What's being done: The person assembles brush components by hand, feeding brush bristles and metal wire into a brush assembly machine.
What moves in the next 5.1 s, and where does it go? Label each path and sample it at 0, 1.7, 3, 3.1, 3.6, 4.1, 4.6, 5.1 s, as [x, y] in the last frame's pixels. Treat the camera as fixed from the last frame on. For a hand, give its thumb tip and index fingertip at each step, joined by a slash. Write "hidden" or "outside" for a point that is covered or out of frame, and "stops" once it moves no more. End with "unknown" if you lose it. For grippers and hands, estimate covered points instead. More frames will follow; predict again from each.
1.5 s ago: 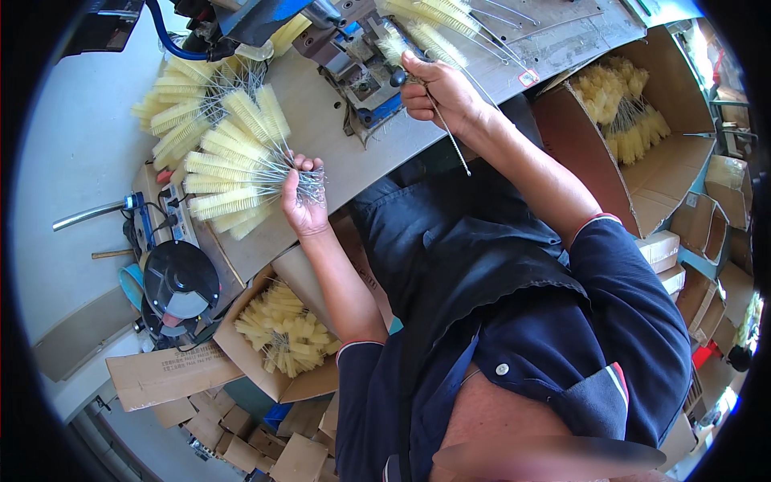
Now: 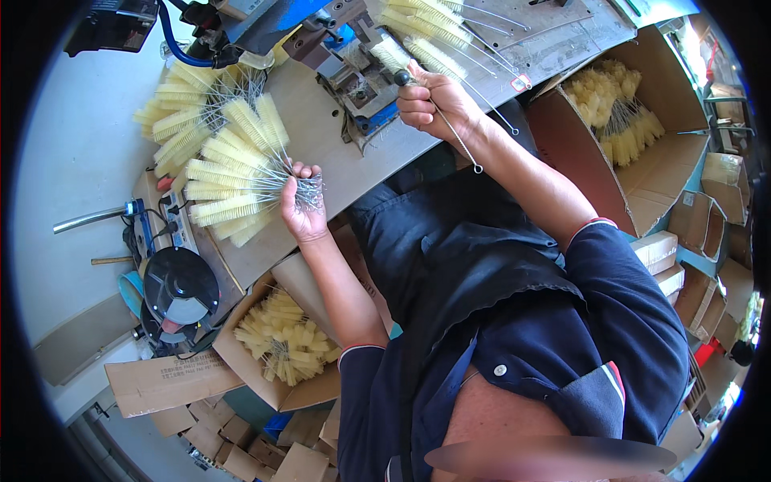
bunch of yellow bottle brushes: [248, 171] [251, 170] [238, 187] [238, 188] [241, 191] [241, 198] [240, 190] [242, 189]
black-handled hand tool: [405, 78] [450, 68] [271, 120] [292, 133] [319, 118] [363, 73] [347, 90] [334, 106]
yellow bottle brush: [424, 95] [442, 95] hidden hidden hidden hidden hidden hidden
yellow bottle brush: hidden hidden [288, 128] [310, 148] [331, 141] [404, 108] [386, 116] [363, 115]
left hand: [291, 180]/[288, 161] [291, 180]/[288, 162] [291, 193]/[289, 172] [284, 198]/[283, 176] [282, 193]/[284, 165] [281, 188]/[280, 168] stops
right hand: [410, 62]/[413, 75] [432, 62]/[440, 97] [277, 122]/[281, 142] [298, 131]/[291, 144] [324, 125]/[317, 131] [385, 66]/[379, 96] [360, 77]/[366, 96] [348, 72]/[341, 96]

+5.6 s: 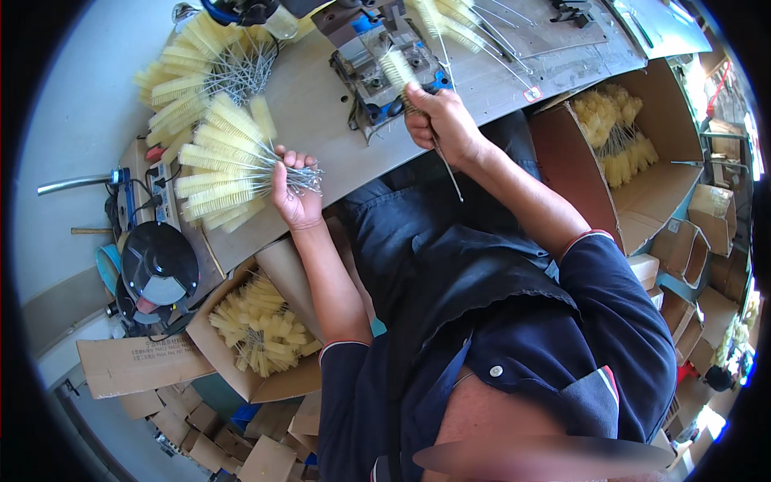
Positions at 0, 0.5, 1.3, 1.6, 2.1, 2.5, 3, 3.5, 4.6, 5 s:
black-handled hand tool: [410, 99] [411, 83] [494, 12] [309, 91] [341, 115] hidden hidden hidden [387, 118] [411, 95]
yellow bottle brush: [420, 116] [432, 100] [463, 44] hidden hidden hidden hidden hidden hidden hidden
yellow bottle brush: hidden hidden hidden hidden [369, 120] [394, 110] [393, 110] [370, 85] [402, 115] [425, 100]
left hand: [278, 166]/[281, 149] [278, 167]/[280, 151] [290, 160]/[287, 144] [304, 162]/[296, 144] [287, 163]/[287, 147] stops
right hand: [406, 85]/[422, 110] [420, 62]/[429, 82] [455, 28]/[466, 29] [297, 122]/[309, 113] [350, 89]/[370, 128] [371, 69]/[377, 93] [375, 63]/[373, 85] [385, 50]/[366, 73] [391, 81]/[402, 118] [421, 64]/[413, 87]

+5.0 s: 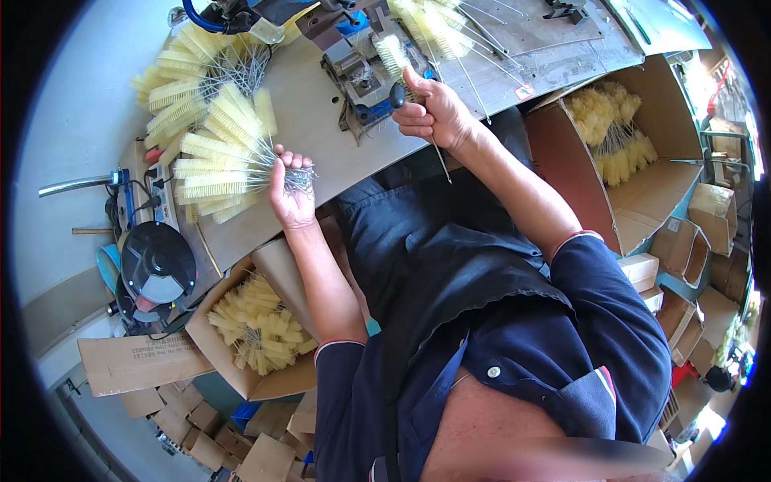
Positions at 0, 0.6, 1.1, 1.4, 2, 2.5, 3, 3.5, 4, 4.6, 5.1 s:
bunch of yellow bottle brushes: [239, 157] [237, 153] [236, 158] [237, 158] [234, 156] [232, 165] [268, 152] [265, 160] [248, 164] [250, 153] [249, 151]
black-handled hand tool: [399, 94] [399, 83] [421, 66] [404, 79] [400, 74] [493, 4] [320, 87] [361, 66] [395, 91] [362, 84] [349, 105]
yellow bottle brush: [413, 99] [419, 92] [417, 91] [418, 93] [420, 90] [465, 7] hidden hidden hidden hidden hidden
yellow bottle brush: hidden hidden hidden hidden hidden hidden [307, 108] [348, 86] [390, 116] [359, 54] [372, 106]
left hand: [277, 162]/[280, 147] [277, 162]/[279, 147] [277, 164]/[279, 148] [276, 163]/[279, 147] [272, 163]/[277, 146] [280, 158]/[280, 148] [343, 163]/[334, 153] [337, 172]/[340, 166] [300, 149]/[296, 136] [307, 148]/[298, 133] [307, 148]/[300, 132]
right hand: [409, 64]/[401, 87] [404, 55]/[409, 77] [403, 66]/[408, 83] [409, 71]/[409, 77] [409, 62]/[415, 73] [462, 13]/[468, 19] [300, 118]/[329, 118] [342, 75]/[337, 85] [378, 85]/[382, 114] [375, 46]/[351, 74] [355, 80]/[368, 97]

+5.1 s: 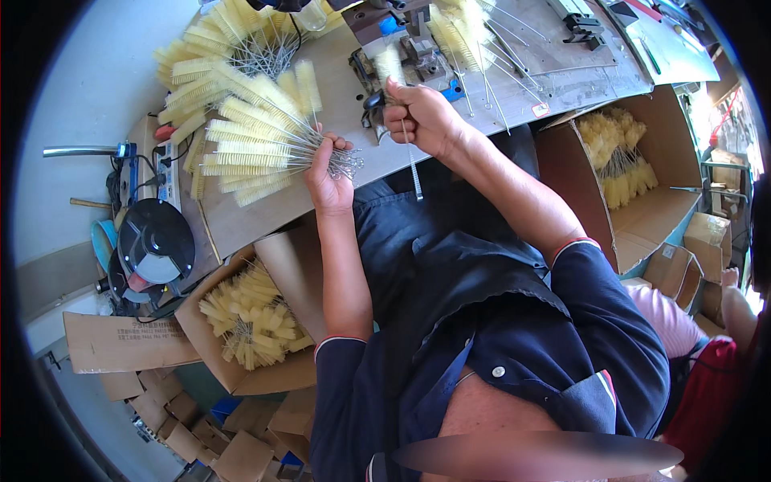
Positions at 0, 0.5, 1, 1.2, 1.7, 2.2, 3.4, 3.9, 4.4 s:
bunch of yellow bottle brushes: [267, 136] [268, 135] [270, 140] [271, 139] [268, 137] [272, 139] [285, 127] [278, 136] [275, 125]
black-handled hand tool: [376, 102] [367, 113] [434, 96] [432, 92] [431, 91] [501, 23] hidden [365, 97] hidden
yellow bottle brush: [399, 106] [389, 115] [449, 105] [447, 102] [447, 97] [485, 21] hidden hidden hidden
yellow bottle brush: hidden hidden hidden hidden hidden hidden [301, 63] [346, 110] [419, 121]
left hand: [327, 140]/[321, 124] [324, 142]/[320, 125] [324, 143]/[318, 125] [324, 143]/[318, 126] [320, 143]/[317, 125] [309, 143]/[309, 126] [349, 139]/[346, 128] [314, 142]/[315, 122] [324, 140]/[329, 123]
right hand: [385, 79]/[396, 97] [377, 85]/[393, 108] [447, 71]/[462, 108] [445, 67]/[455, 100] [444, 64]/[457, 92] [468, 27]/[488, 30] [290, 74]/[313, 74] [337, 103]/[365, 126] [412, 132]/[424, 147]

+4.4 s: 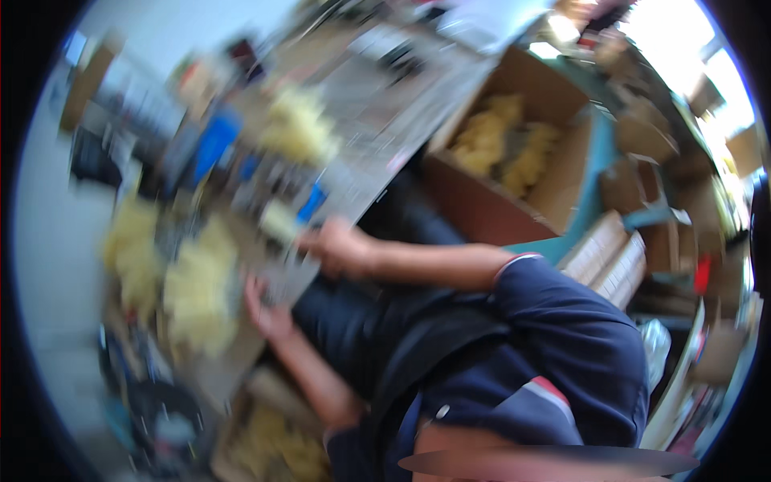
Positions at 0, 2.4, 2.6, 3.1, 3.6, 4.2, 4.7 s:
black-handled hand tool: hidden [304, 220] [301, 220] [295, 217] [308, 207] [307, 161] [207, 232]
yellow bottle brush: [304, 239] [314, 215] [311, 216] [310, 213] [320, 201] hidden hidden
left hand: [252, 285]/[250, 270] [248, 290]/[244, 274] [248, 291]/[244, 274] [249, 292]/[244, 275] [246, 291]/[243, 274] [248, 295]/[240, 276] [261, 300]/[250, 274]
right hand: [303, 251]/[318, 256] [300, 196]/[309, 215] [297, 196]/[307, 213] [292, 191]/[302, 208] [303, 180]/[318, 202] [294, 179]/[298, 178] [198, 255]/[224, 254]

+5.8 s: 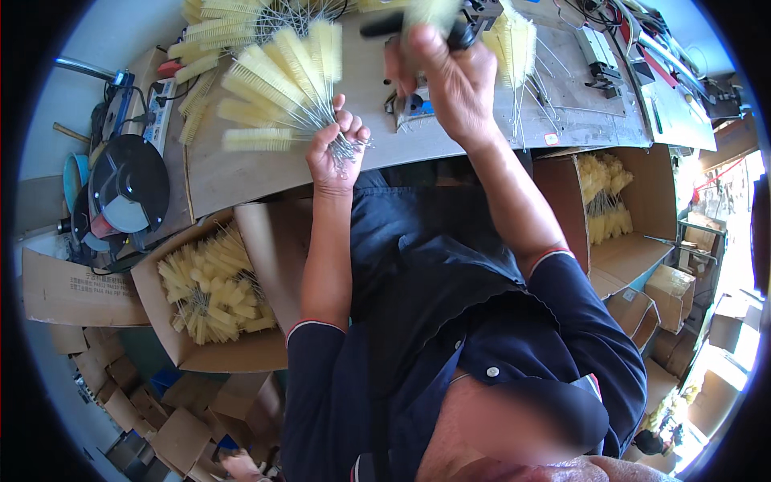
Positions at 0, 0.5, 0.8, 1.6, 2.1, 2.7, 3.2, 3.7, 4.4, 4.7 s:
black-handled hand tool: [395, 25] [451, 92] [417, 78] [393, 46] [423, 65] [456, 90] [455, 81] [517, 91] [554, 49] [390, 49]
yellow bottle brush: [422, 42] [439, 117] [422, 57] [404, 42] [367, 56] [472, 111] [474, 103] [528, 116] [515, 66] hidden
left hand: [333, 128]/[343, 99] [334, 128]/[344, 102] [332, 127]/[343, 103] [333, 126]/[342, 102] [334, 125]/[342, 102] [332, 125]/[343, 102] [332, 122]/[344, 99] [338, 116]/[346, 99] [342, 122]/[345, 103] [351, 123]/[353, 101]
right hand: [414, 38]/[397, 66] [437, 81]/[431, 112] [443, 58]/[423, 75] [426, 45]/[403, 44] [389, 50]/[373, 53] [473, 81]/[472, 100] [470, 70]/[473, 86] [532, 81]/[519, 104] [525, 47]/[530, 48] [360, 69]/[380, 85]

